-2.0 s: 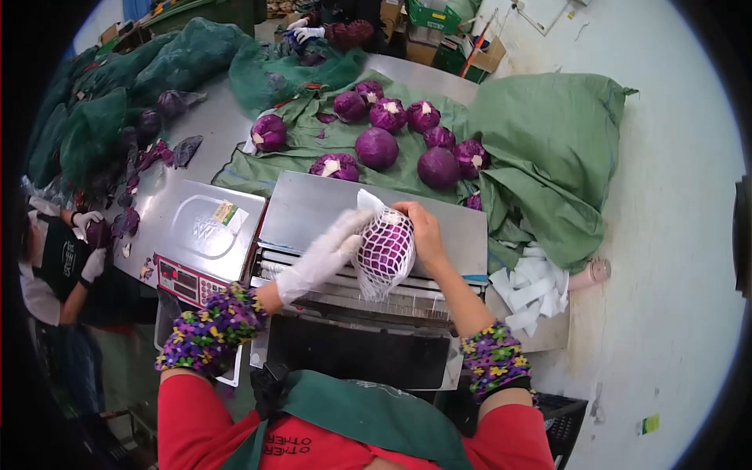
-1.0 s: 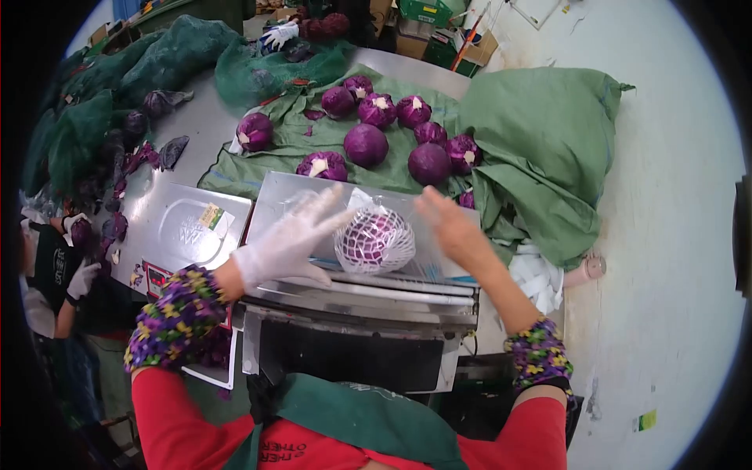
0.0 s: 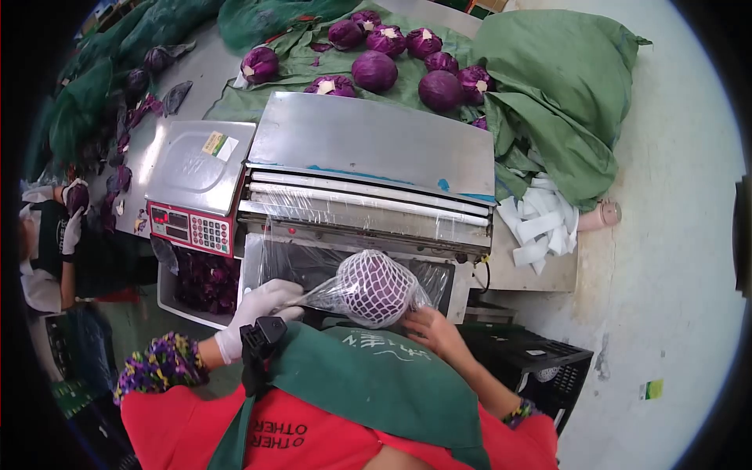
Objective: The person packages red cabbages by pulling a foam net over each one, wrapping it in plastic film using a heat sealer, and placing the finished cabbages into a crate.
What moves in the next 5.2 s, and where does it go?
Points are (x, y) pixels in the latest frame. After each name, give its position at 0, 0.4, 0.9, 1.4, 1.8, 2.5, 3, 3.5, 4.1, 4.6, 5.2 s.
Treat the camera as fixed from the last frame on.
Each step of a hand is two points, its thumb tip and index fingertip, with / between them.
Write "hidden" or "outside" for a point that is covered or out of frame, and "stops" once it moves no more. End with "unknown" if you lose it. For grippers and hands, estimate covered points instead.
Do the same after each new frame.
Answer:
red cabbage in white foam net: (372, 288) (379, 333) (365, 367) (336, 399) (513, 403) (575, 400) hidden hidden hidden hidden hidden
smooth red cabbage: (374, 70) (374, 70) (374, 70) (374, 70) (374, 70) (374, 70) (374, 70) (374, 70) (379, 80) (291, 66) (262, 289)
white foam net sleeve: hidden hidden hidden hidden hidden (538, 262) (451, 325) (262, 251) (381, 71) (278, 68) (267, 291)
clear plastic film: (367, 282) (373, 335) (365, 369) (337, 400) (517, 405) hidden hidden hidden hidden hidden hidden
left hand: (303, 306)/(306, 290) (314, 324)/(316, 341) (369, 330)/(369, 331) (327, 365)/(350, 361) (534, 357)/(533, 352) (550, 260)/(545, 262) (440, 264)/(437, 230) (255, 110)/(262, 112) (360, 60)/(356, 73) (235, 67)/(263, 61) (185, 227)/(212, 226)
right hand: (423, 314)/(406, 314) (425, 333)/(423, 340) (389, 320)/(398, 325) (338, 355)/(327, 353) (537, 416)/(521, 385) (580, 369)/(581, 364) (446, 295)/(432, 298) (289, 131)/(291, 141) (396, 67)/(390, 78) (335, 38)/(337, 34) (307, 243)/(293, 256)

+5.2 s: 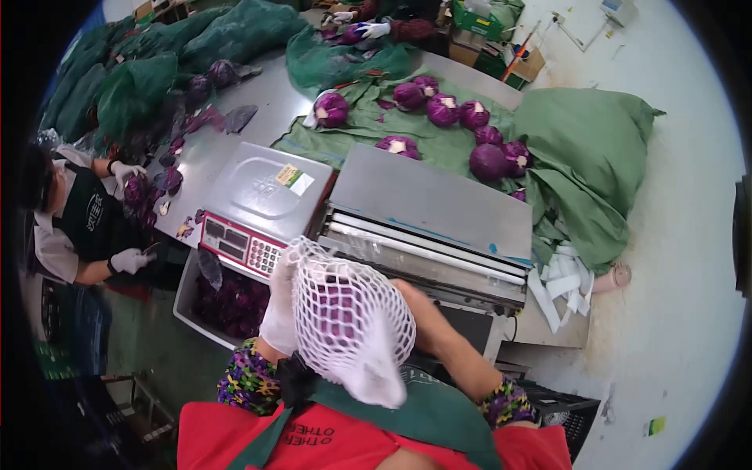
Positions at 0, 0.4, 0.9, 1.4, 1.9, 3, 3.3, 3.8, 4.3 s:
smooth red cabbage: (350, 317) (457, 223) (465, 209) (465, 209) (470, 200) (440, 368) (431, 380) (434, 394) (438, 405)
white foam net sleeve: (353, 320) (450, 230) (461, 215) (461, 215) (468, 200) (438, 369) (429, 381) (430, 394) (433, 402)
clear plastic film: hidden hidden (438, 261) (475, 266) (471, 201) (431, 366) (431, 380) (435, 394) (441, 407)
left hand: (292, 249)/(325, 254) (429, 186)/(433, 178) (361, 222)/(391, 200) (386, 241)/(386, 250) (465, 186)/(461, 175) (353, 336)/(360, 351) (422, 368)/(425, 368) (441, 333)/(458, 364) (462, 357)/(466, 378)
right hand: (394, 283)/(375, 293) (497, 212)/(473, 202) (516, 255)/(515, 231) (543, 274)/(543, 275) (480, 238)/(485, 194) (500, 364)/(490, 372) (437, 380)/(430, 371) (473, 352)/(473, 355) (476, 404)/(460, 386)

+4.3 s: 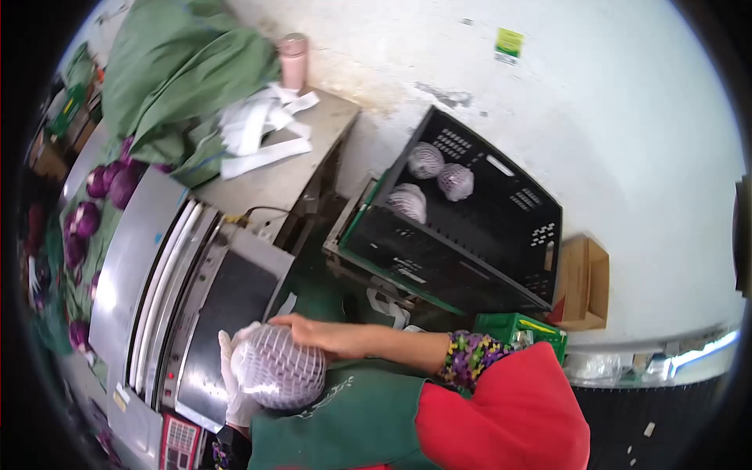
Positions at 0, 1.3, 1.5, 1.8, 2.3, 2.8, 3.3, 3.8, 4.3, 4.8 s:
large red cabbage: (126, 188) (126, 188) (126, 182) (117, 203) (106, 271) (106, 284) (106, 284) (106, 284) (110, 321) (175, 369)
white foam net sleeve: hidden (223, 125) (225, 122) (242, 132) (173, 185) (217, 276) (214, 307) (106, 271) (127, 329) (189, 359)
left hand: (222, 332)/(259, 323) (124, 200)/(103, 178) (137, 179)/(112, 162) (99, 182)/(108, 191) (114, 278)/(88, 240) (139, 290)/(139, 289) (125, 316)/(123, 315) (80, 304)/(80, 312) (81, 335)/(90, 305) (130, 385)/(138, 358)
right hand: (288, 325)/(277, 325) (280, 123)/(274, 112) (245, 143)/(238, 135) (235, 165)/(228, 157) (154, 172)/(160, 171) (155, 273)/(161, 286) (147, 297)/(151, 295) (105, 237)/(115, 239) (84, 278)/(95, 282) (128, 312)/(137, 323)

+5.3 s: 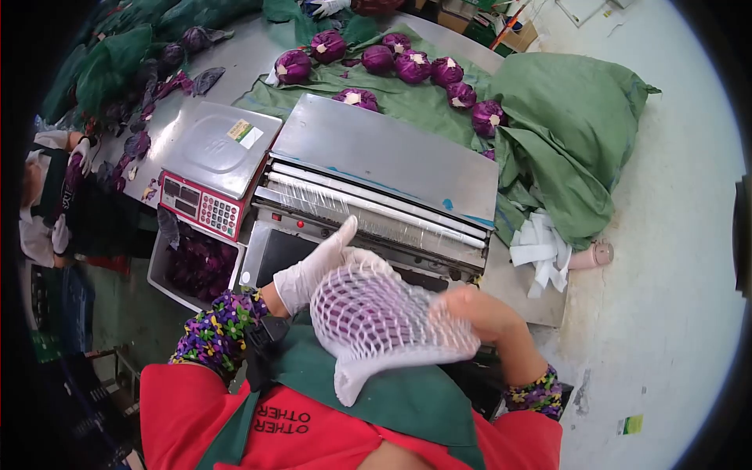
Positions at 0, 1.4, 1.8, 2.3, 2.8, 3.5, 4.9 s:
large red cabbage: (362, 313) (406, 166) (406, 166) (406, 166) (405, 183) (366, 301) (341, 368)
white foam net sleeve: (378, 322) (404, 170) (404, 170) (404, 170) (403, 185) (364, 301) (339, 366)
clear plastic film: hidden (385, 211) (388, 219) (439, 122) (412, 161) (370, 288) (355, 379)
left hand: (351, 216)/(390, 270) (370, 129)/(370, 109) (299, 187)/(327, 179) (336, 133)/(353, 94) (392, 133)/(403, 153) (326, 285)/(342, 295) (337, 301)/(363, 345)
right hand: (437, 305)/(420, 313) (451, 150)/(446, 153) (455, 240)/(448, 229) (527, 174)/(529, 160) (420, 216)/(431, 169) (401, 322)/(388, 314) (385, 321)/(392, 324)

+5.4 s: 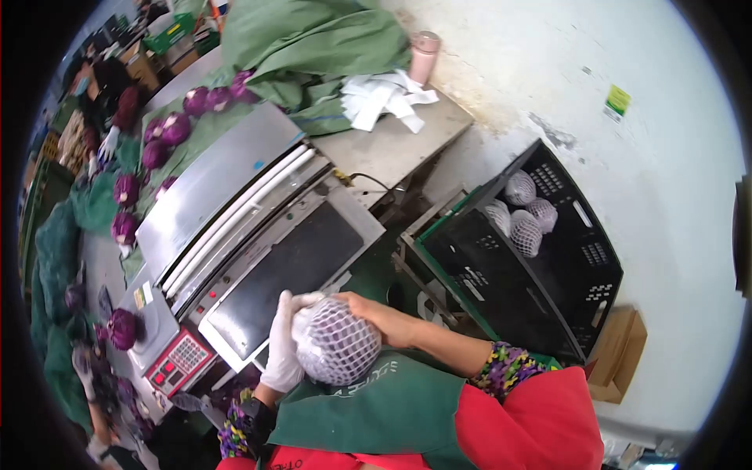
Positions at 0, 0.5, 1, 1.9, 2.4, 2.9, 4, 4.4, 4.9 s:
large red cabbage: (336, 341) (569, 270) (519, 272) (494, 271) hidden hidden hidden hidden hidden
white foam net sleeve: (336, 341) (567, 272) (515, 276) (490, 273) hidden hidden hidden hidden hidden
white foam net sleeve: hidden (370, 111) (362, 107) (550, 187) (541, 194) (266, 323) (149, 340) (118, 293) (101, 317)
clear plastic film: (336, 341) (577, 263) (537, 257) (512, 259) hidden hidden hidden hidden hidden
left hand: (286, 293)/(324, 300) (369, 125)/(347, 117) (366, 119)/(361, 120) (546, 215)/(545, 220) (520, 198)/(492, 156) (190, 327)/(188, 323) (133, 355)/(135, 349) (117, 360)/(128, 350) (116, 357)/(116, 348)
right hand: (350, 295)/(329, 301) (595, 256)/(581, 251) (531, 279)/(541, 249) (525, 261)/(512, 270) (531, 164)/(518, 184) (184, 317)/(187, 310) (118, 322)/(123, 321) (116, 296)/(118, 289) (90, 328)/(92, 325)

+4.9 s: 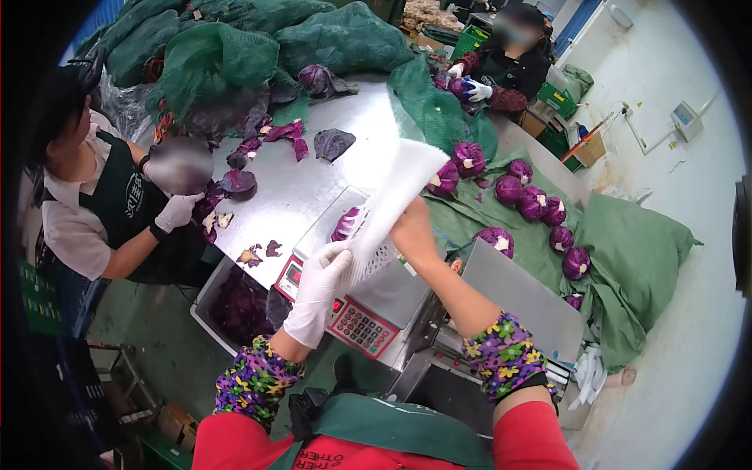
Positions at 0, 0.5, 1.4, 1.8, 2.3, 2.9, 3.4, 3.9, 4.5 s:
ridged red cabbage: (354, 233) (354, 233) (428, 385) (572, 343) (544, 329) stops
small dark red cabbage: (509, 189) (509, 189) (509, 189) (509, 189) (517, 193) (491, 195) (431, 224) (368, 254) (437, 362)
white foam net sleeve: (388, 211) (348, 211) (417, 378) (567, 340) (544, 331) stops
white foam net sleeve: hidden hidden hidden hidden hidden (592, 361) (604, 363) (627, 339) (552, 425)
left hand: (345, 250)/(344, 235) (315, 220)/(312, 223) (414, 338)/(420, 323) (519, 324)/(516, 304) (527, 217)/(541, 196) (508, 209)/(511, 183) (466, 234)/(438, 186) (389, 259)/(341, 217) (536, 405)/(538, 389)
right hand: (383, 208)/(380, 202) (379, 194)/(386, 193) (466, 355)/(424, 361) (592, 337)/(577, 320) (588, 330)/(592, 312) (589, 366)/(590, 360) (601, 350)/(608, 350) (650, 321)/(652, 318) (542, 403)/(547, 394)

